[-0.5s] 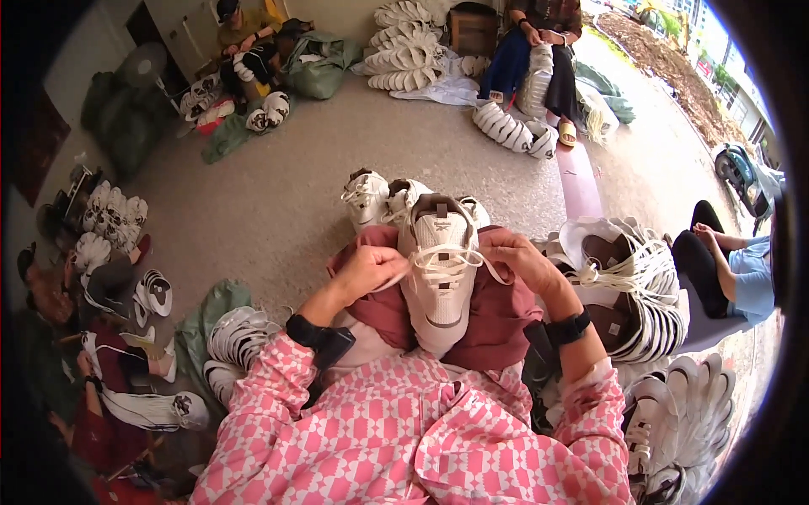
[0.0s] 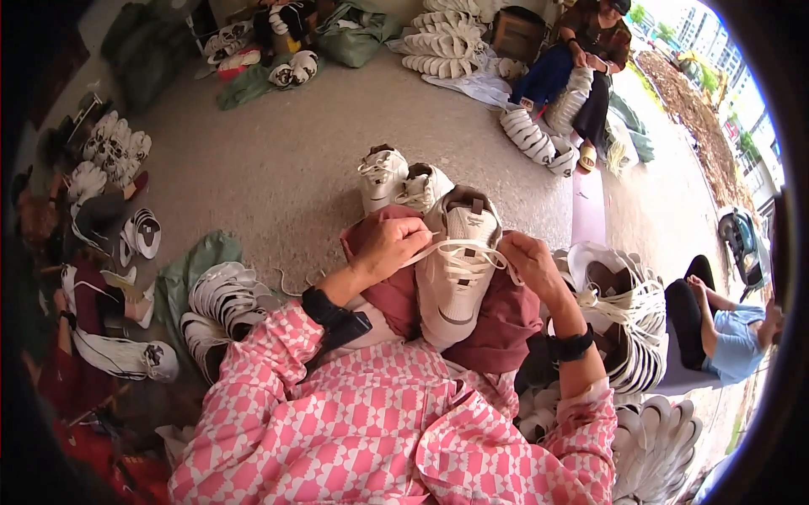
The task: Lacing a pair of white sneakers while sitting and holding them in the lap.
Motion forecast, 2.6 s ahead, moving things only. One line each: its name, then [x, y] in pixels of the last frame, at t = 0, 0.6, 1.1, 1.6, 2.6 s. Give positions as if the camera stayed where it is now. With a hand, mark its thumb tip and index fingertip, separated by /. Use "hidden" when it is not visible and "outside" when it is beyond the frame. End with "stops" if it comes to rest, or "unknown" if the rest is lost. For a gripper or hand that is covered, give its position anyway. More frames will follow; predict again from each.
left hand: [426, 233]/[426, 245] [450, 232]/[443, 232] [445, 237]/[438, 240] [450, 241]/[443, 229] [441, 241]/[427, 236]
right hand: [503, 243]/[501, 256] [470, 230]/[466, 226] [469, 238]/[463, 231] [472, 235]/[473, 233] [480, 212]/[477, 211]

